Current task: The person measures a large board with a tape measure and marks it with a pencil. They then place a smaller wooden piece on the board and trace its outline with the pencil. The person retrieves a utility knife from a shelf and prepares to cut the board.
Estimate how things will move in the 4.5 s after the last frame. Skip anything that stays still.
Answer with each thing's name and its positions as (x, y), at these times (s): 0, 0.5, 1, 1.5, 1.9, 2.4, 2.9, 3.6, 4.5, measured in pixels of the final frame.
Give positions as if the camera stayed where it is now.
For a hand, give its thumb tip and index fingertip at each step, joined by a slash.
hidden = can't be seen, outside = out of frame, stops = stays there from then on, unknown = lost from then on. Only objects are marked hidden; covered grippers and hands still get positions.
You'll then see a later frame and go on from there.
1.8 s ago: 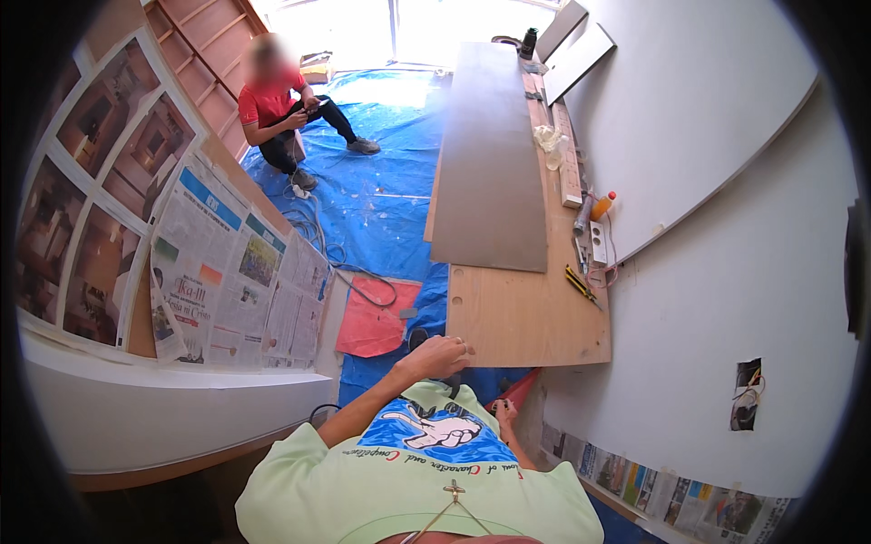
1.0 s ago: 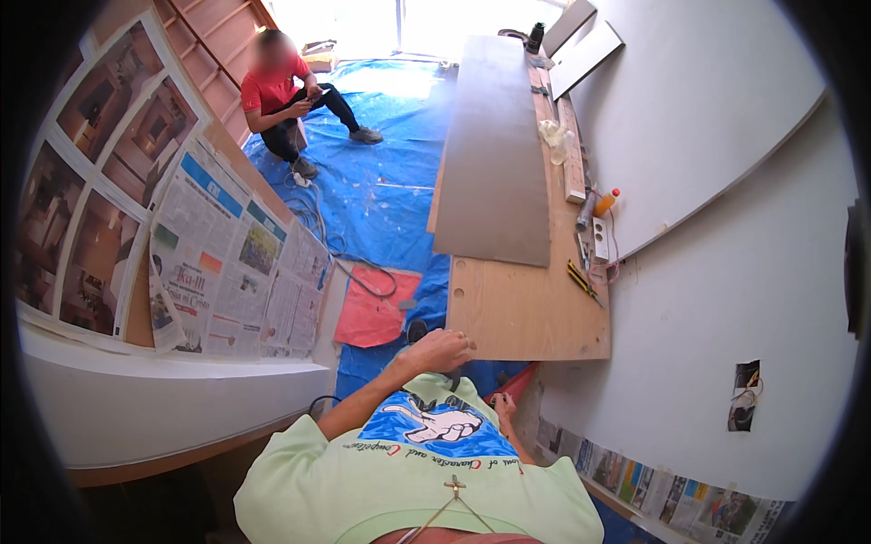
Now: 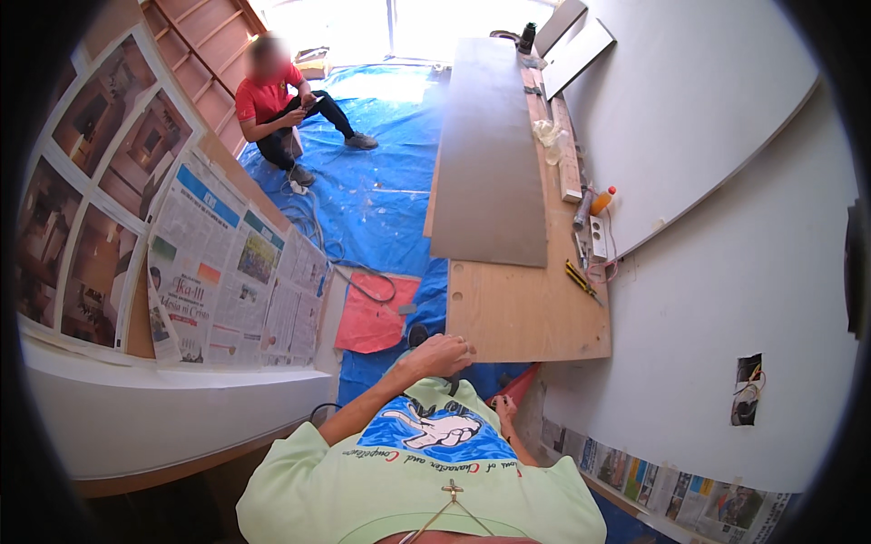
yellow and black tape measure: hidden hidden (500, 404) (497, 406) (500, 405) (498, 398) (475, 402) (473, 369) (477, 325)
large gray-brown laminate board: (489, 152) (489, 152) (489, 152) (489, 152) (489, 152) (489, 152) (494, 169) (486, 165) (471, 132)
left hand: (468, 363)/(471, 353) (463, 350)/(465, 340) (460, 314)/(464, 288) (409, 351)/(408, 337) (419, 328)/(421, 316) (401, 215)/(394, 209) (444, 271)/(439, 274) (424, 266)/(428, 271) (387, 141)/(382, 130)
right hand: (498, 396)/(496, 399) (498, 396)/(497, 398) (499, 397)/(498, 400) (498, 397)/(495, 400) (505, 397)/(505, 398) (496, 393)/(502, 396) (478, 389)/(491, 393) (475, 357)/(489, 361) (475, 315)/(489, 314)

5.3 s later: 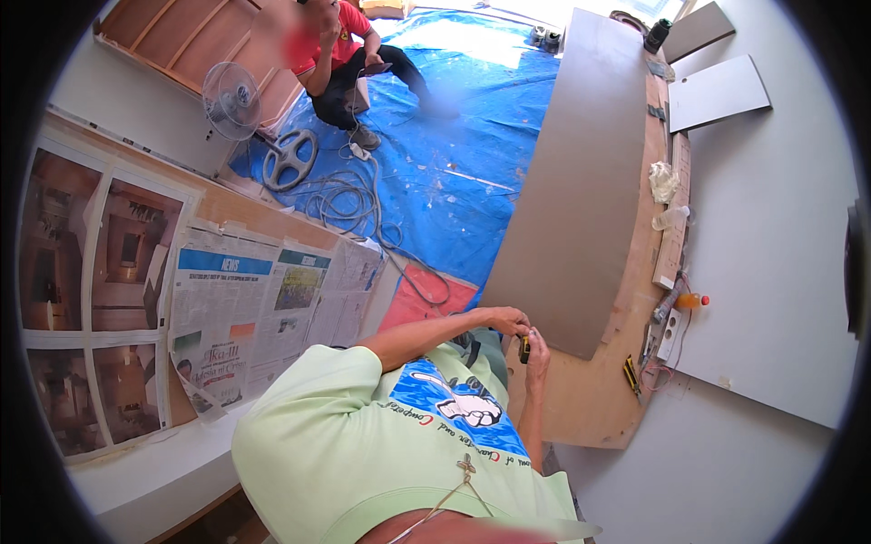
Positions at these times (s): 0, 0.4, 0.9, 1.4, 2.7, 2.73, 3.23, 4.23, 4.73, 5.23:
yellow and black tape measure: (524, 347) (543, 323) (604, 289) (635, 246) (628, 242) (627, 242) (624, 246) (634, 241) (633, 240) (627, 245)
yellow pencil: hidden hidden (611, 281) (643, 240) (644, 241) (643, 241) (625, 240) stops
left hand: (527, 332)/(527, 329) (543, 312)/(540, 311) (511, 217)/(506, 218) (515, 190)/(509, 191) stops
right hand: (533, 334)/(532, 327) (547, 308)/(547, 303) (595, 288)/(607, 279) (629, 251)/(641, 237) (632, 234)/(642, 227) (632, 233)/(639, 227) (622, 236)/(624, 238) (620, 234)/(623, 238) (619, 235)/(622, 237) (626, 232)/(625, 235)

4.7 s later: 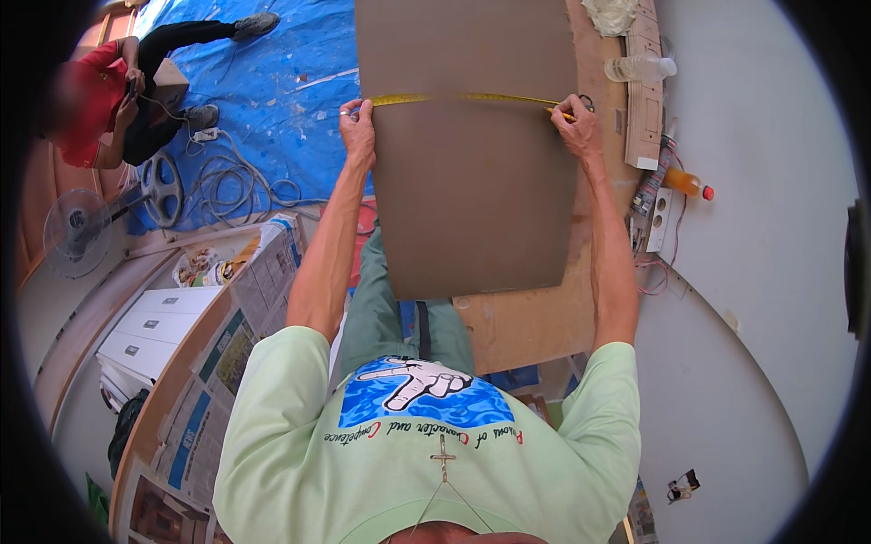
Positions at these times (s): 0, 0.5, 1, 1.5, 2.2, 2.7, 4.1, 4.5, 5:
yellow and black tape measure: (581, 106) (572, 116) (569, 111) (549, 127) (481, 33) outside outside outside outside
yellow pencil: (562, 113) (568, 113) (581, 94) (568, 106) (499, 16) hidden outside outside outside
left hand: (367, 100)/(363, 100) (368, 99)/(363, 99) (366, 99)/(363, 99) (341, 108)/(341, 107) (271, 67)/(276, 68) outside outside stops
right hand: (555, 110)/(562, 110) (566, 105)/(565, 107) (562, 114)/(572, 94) (542, 129)/(557, 107) (473, 41)/(491, 17) outside outside outside outside

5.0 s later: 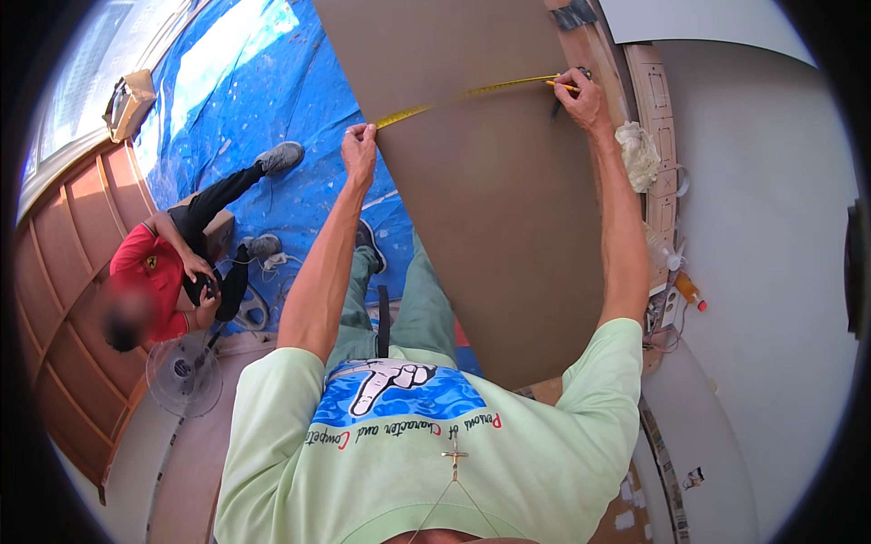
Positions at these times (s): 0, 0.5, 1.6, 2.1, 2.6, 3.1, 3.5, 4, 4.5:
yellow and black tape measure: (578, 79) (577, 78) (576, 77) (576, 87) (569, 85) outside outside outside outside
yellow pencil: (563, 86) (562, 86) (559, 87) (595, 63) (581, 64) outside outside outside outside
left hand: (369, 126)/(366, 128) (369, 126)/(367, 128) (369, 126)/(367, 128) (372, 126)/(371, 128) (370, 121)/(370, 124) (320, 33)/(321, 36) (327, 5)/(328, 11) (324, 4)/(325, 10) (321, 3)/(321, 10)
right hand: (556, 84)/(559, 81) (555, 83)/(557, 80) (553, 83)/(556, 81) (591, 74)/(591, 63) (562, 92)/(574, 63) outside outside outside outside

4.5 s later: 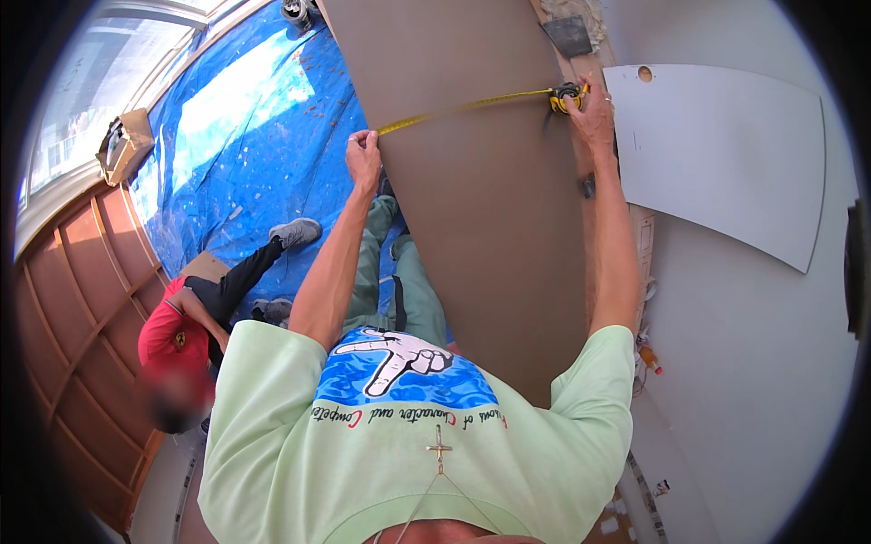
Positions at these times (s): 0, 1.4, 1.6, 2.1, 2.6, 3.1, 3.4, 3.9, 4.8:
yellow and black tape measure: (566, 98) (569, 93) (569, 92) (559, 100) (566, 98) (517, 4) outside outside outside
yellow pencil: (584, 90) (552, 98) (553, 98) (552, 94) hidden hidden hidden hidden hidden
left hand: (372, 131)/(368, 133) (371, 131)/(368, 133) (370, 132)/(367, 133) (372, 131)/(369, 133) (373, 131)/(372, 133) (326, 59)/(327, 62) (325, 10)/(325, 15) (327, 6)/(326, 11) (327, 1)/outside
right hand: (570, 95)/(582, 77) (548, 96)/(549, 94) (549, 96)/(550, 95) (564, 88)/(560, 93) (556, 107)/(578, 82) (510, 15)/outside outside outside outside

